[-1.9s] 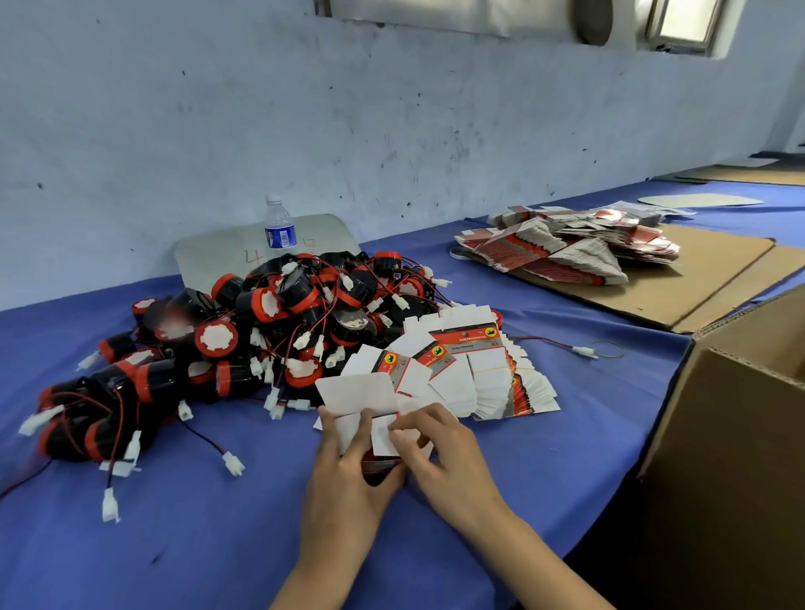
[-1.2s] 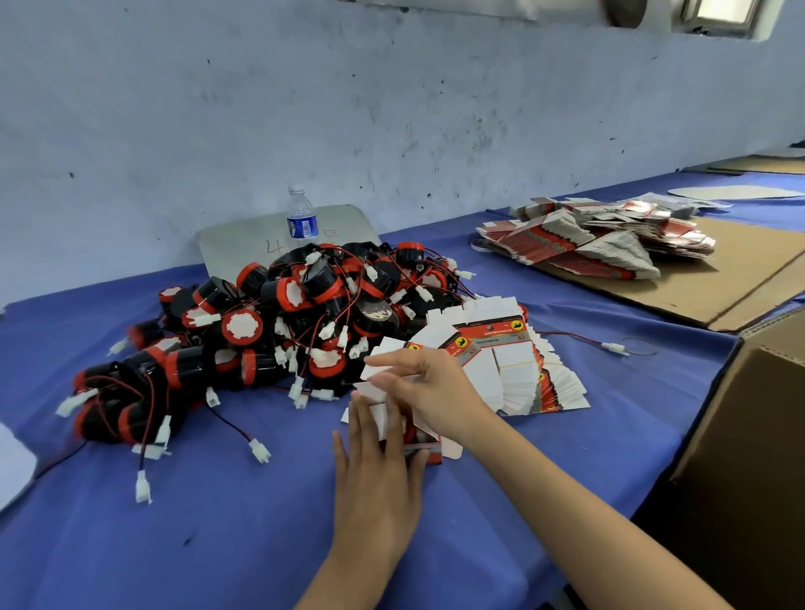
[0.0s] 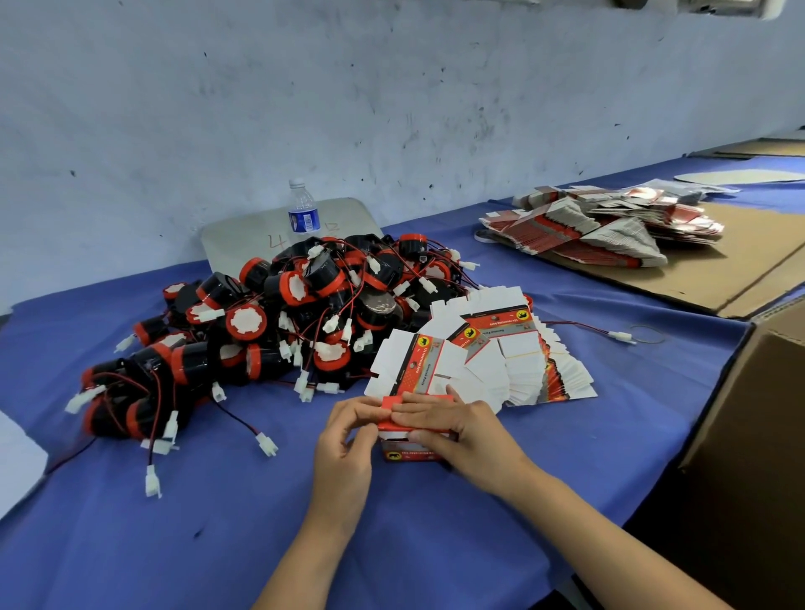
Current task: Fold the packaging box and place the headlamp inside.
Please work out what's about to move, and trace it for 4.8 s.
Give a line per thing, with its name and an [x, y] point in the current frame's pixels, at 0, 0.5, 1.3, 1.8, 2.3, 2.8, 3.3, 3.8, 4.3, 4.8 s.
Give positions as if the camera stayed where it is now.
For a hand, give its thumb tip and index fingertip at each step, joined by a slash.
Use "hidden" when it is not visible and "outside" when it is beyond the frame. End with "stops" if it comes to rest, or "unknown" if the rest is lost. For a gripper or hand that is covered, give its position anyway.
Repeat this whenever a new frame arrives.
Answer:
red and white packaging box: [409, 433] [409, 435] [412, 433] [442, 414] [437, 445] [438, 446] [455, 448] [459, 452] [458, 452] [449, 425]
left hand: [365, 425]/[390, 418] [394, 424]/[404, 415] [414, 439]/[403, 432] [469, 489]/[402, 366] [463, 490]/[429, 383] [466, 488]/[435, 388] [474, 490]/[448, 388] [472, 492]/[448, 390] [474, 490]/[447, 384] [469, 464]/[415, 362]
right hand: [409, 433]/[392, 412] [416, 436]/[398, 417] [429, 433]/[406, 418] [452, 400]/[442, 366] [440, 393]/[430, 377] [445, 393]/[437, 379] [452, 391]/[446, 391] [449, 394]/[457, 397] [458, 406]/[441, 386] [418, 443]/[448, 381]

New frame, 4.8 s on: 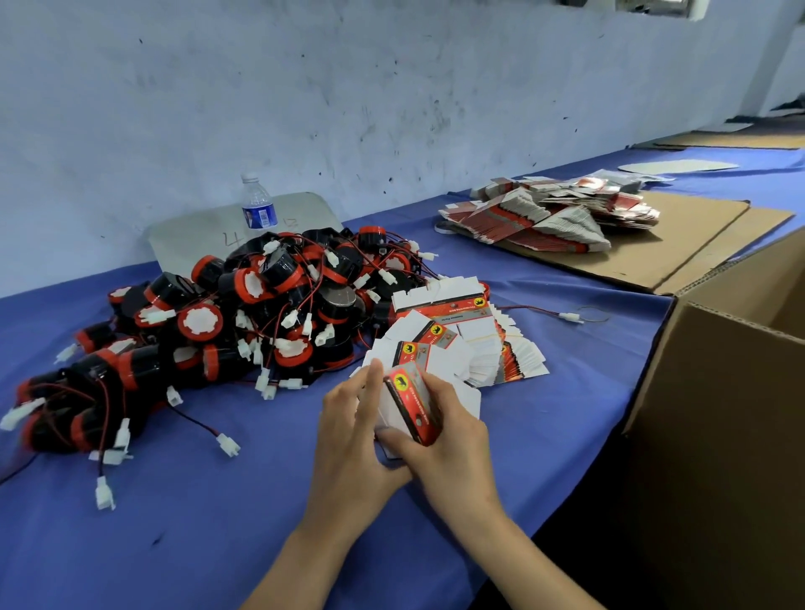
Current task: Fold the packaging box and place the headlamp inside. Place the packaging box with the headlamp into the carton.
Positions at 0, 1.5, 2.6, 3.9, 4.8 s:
red and white packaging box: [405, 355] [417, 390] [451, 388] [464, 415] [437, 443]
left hand: [429, 445]/[371, 350] [374, 402]/[347, 353] [416, 429]/[425, 419] [448, 454]/[437, 370] [426, 429]/[453, 422]
right hand: [380, 429]/[406, 367] [395, 460]/[431, 340] [402, 423]/[443, 354] [428, 444]/[505, 331] [451, 420]/[457, 349]

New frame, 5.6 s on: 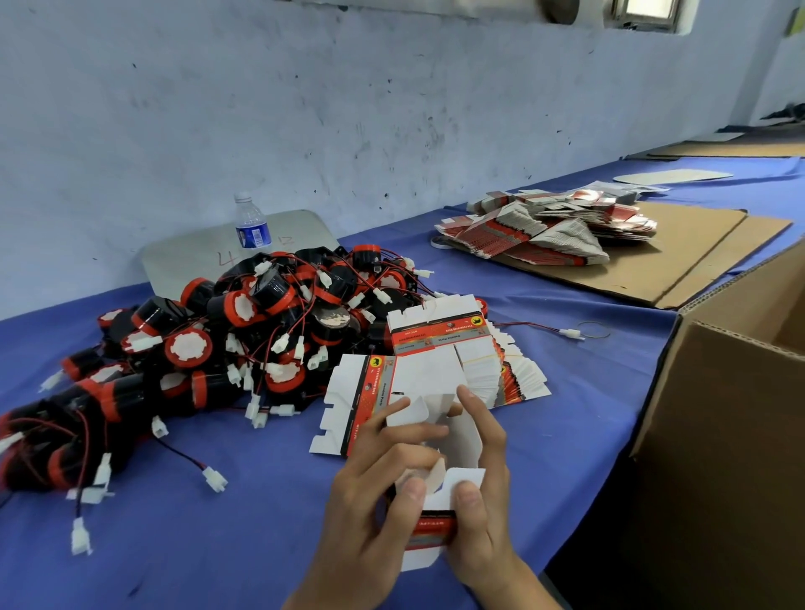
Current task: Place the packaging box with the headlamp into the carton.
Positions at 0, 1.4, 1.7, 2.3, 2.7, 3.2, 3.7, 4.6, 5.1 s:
red and white packaging box: [428, 484] [409, 497] [415, 504] [416, 492] [429, 502] [425, 495] [420, 481] [377, 440] [381, 432]
left hand: [416, 461]/[449, 463] [386, 455]/[415, 438] [422, 470]/[426, 464] [417, 474]/[431, 485] [424, 484]/[428, 495] [415, 481]/[421, 491] [447, 499]/[421, 398] [393, 457]/[340, 363] [203, 409]/[199, 361]
right hand: [454, 445]/[453, 374] [433, 438]/[419, 417] [431, 432]/[410, 415] [435, 426]/[426, 410] [465, 410]/[418, 436] [433, 415]/[387, 421] [412, 460]/[402, 425] [394, 453]/[404, 343] [351, 465]/[302, 417]

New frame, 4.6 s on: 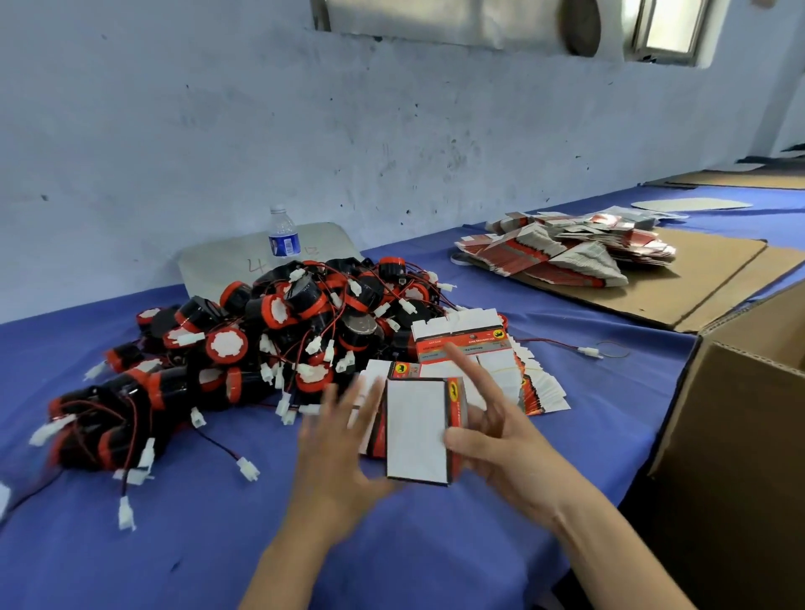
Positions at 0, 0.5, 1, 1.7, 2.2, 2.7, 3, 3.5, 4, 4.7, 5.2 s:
red and white packaging box: [419, 430] [425, 422] [425, 422] [425, 422] [425, 422] [425, 422] [443, 486] stops
black and red headlamp with wire: hidden hidden [303, 390] [252, 537] [320, 549] [439, 322] [392, 441] [422, 456] [429, 471] [425, 477] [424, 476]
left hand: [419, 457]/[374, 364] [247, 399]/[246, 355] [403, 451]/[421, 432] [392, 443]/[393, 439] unknown
right hand: [428, 448]/[437, 347] [386, 457]/[346, 409] [377, 371]/[355, 352] [371, 407]/[311, 454] [352, 522]/[325, 486] [471, 325]/[462, 312] [424, 408]/[414, 404] [450, 403]/[450, 400] [455, 445]/[449, 429] [483, 504]/[465, 455] [461, 401]/[460, 381]

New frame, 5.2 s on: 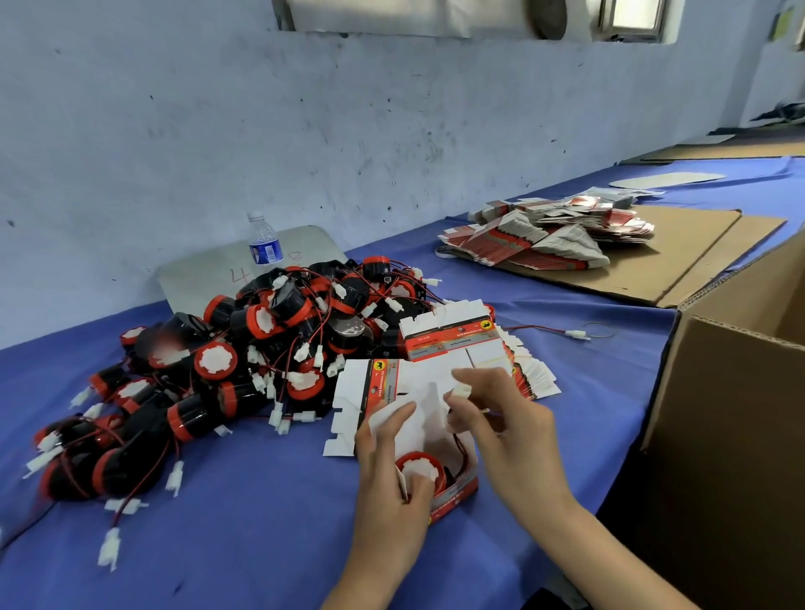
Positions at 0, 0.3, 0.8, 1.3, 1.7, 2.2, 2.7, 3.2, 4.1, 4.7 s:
black and red headlamp with wire: [420, 474] [419, 473] [420, 475] [435, 476] [438, 481] [442, 486] hidden hidden hidden hidden
left hand: [409, 471]/[420, 403] [406, 469]/[417, 400] [412, 464]/[416, 400] [427, 445]/[432, 403] [429, 451]/[433, 403] [424, 460]/[465, 461] [423, 460]/[457, 462] [392, 443]/[412, 432] [426, 500]/[407, 425] [400, 496]/[405, 473]
right hand: [451, 397]/[447, 378] [450, 437]/[442, 413] [447, 481]/[432, 457] [434, 460]/[438, 471] [439, 489]/[433, 449] [459, 366]/[444, 360] [411, 416]/[398, 415] [423, 477]/[411, 458] [446, 484]/[414, 463] [436, 482]/[413, 458]

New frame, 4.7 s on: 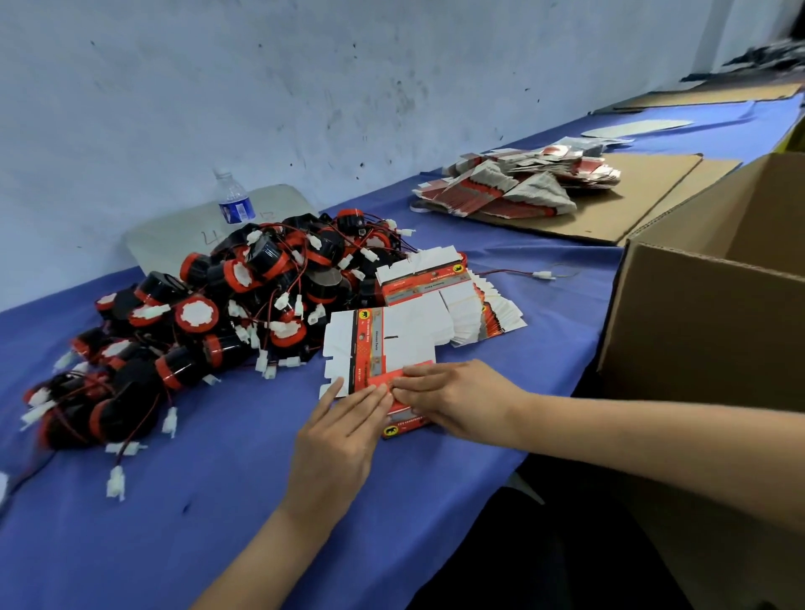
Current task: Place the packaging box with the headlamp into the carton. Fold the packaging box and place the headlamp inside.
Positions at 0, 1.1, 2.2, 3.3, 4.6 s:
red and white packaging box: [402, 402] [393, 401] outside hidden hidden
red and white packaging box: [370, 348] [370, 348] [370, 348] [318, 368] [346, 388]
left hand: [381, 415]/[385, 398] [376, 419]/[379, 396] [337, 398]/[324, 367] [329, 384]/[331, 358] [388, 416]/[286, 342]
right hand: [413, 403]/[392, 386] [396, 399]/[394, 406] [666, 188]/[605, 193] [360, 387]/[380, 332] [370, 375]/[354, 364]

